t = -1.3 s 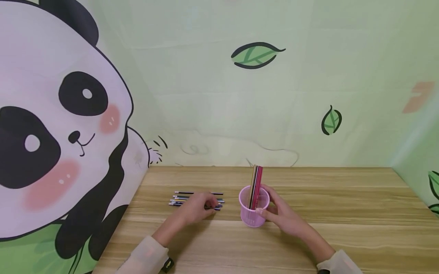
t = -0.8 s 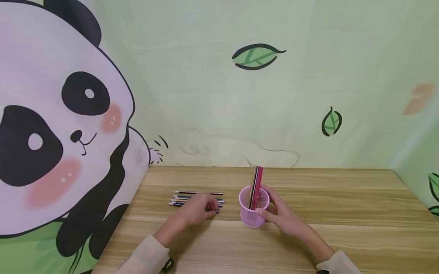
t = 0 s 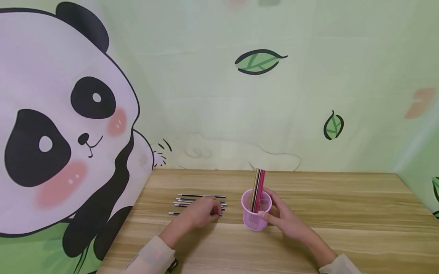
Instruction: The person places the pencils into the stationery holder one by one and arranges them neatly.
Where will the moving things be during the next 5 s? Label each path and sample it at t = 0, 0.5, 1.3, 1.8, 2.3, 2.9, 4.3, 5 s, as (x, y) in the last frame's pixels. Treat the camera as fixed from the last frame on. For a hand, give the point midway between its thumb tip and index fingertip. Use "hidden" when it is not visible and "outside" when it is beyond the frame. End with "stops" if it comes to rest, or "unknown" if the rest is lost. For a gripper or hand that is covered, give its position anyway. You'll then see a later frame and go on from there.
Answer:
black striped pencil: (195, 215) (195, 215) (195, 216) (195, 216) (195, 217) (195, 217) (233, 192) (248, 182)
left hand: (216, 210) (217, 210) (216, 210) (217, 210) (217, 210) (217, 209) (242, 173) (245, 160)

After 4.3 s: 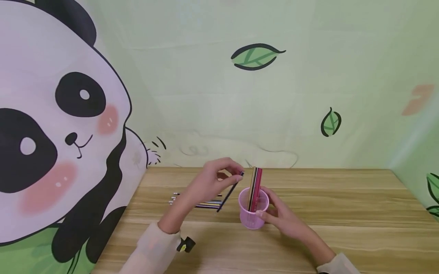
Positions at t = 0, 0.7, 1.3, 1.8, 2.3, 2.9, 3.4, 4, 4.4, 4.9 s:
black striped pencil: (230, 192) (246, 182) (245, 190) stops
left hand: (239, 172) (242, 159) (244, 165) (246, 168) (248, 168) (241, 175) (220, 190) (215, 203) stops

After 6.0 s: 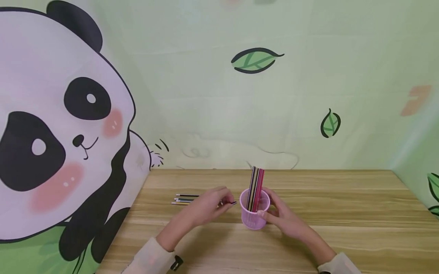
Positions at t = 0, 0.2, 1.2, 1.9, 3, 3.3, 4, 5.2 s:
dark blue striped pencil: (205, 212) (209, 210) (221, 201) (244, 180) (255, 193) (259, 194) stops
left hand: (229, 199) (233, 198) (240, 184) (244, 165) (255, 172) (258, 174) (259, 175) (219, 195)

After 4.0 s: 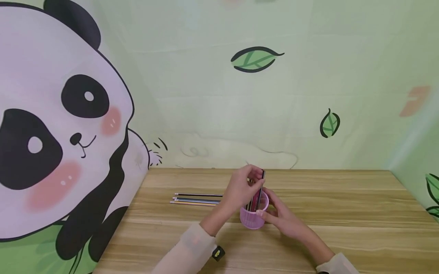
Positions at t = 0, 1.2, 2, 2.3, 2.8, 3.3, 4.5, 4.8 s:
yellow pencil: (196, 204) (196, 204) (192, 209) (192, 212) (192, 213) (192, 212) (191, 213) (197, 212)
left hand: (258, 175) (218, 195) (213, 204) (214, 204) (214, 204) (213, 204) (213, 204) (218, 199)

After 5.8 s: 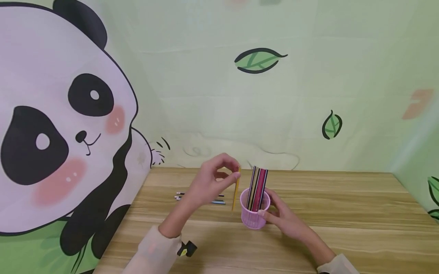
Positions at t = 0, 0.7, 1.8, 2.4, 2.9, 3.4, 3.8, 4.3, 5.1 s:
yellow pencil: (236, 190) (248, 185) (253, 191) stops
left hand: (236, 169) (245, 164) (249, 173) (248, 175) (233, 177) (219, 193) (218, 200) stops

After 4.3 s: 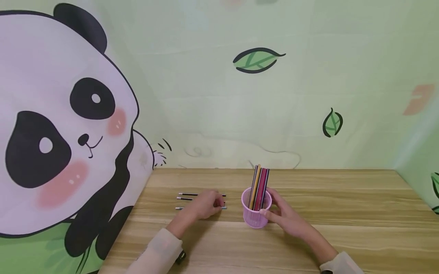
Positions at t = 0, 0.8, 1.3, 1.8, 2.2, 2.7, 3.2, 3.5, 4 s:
light blue pencil: (201, 208) (201, 208) (201, 209) (200, 210) (201, 211) (205, 205) (223, 199) (234, 191) (248, 182)
left hand: (220, 203) (220, 203) (220, 203) (220, 203) (220, 202) (223, 192) (234, 183) (238, 173) (247, 165)

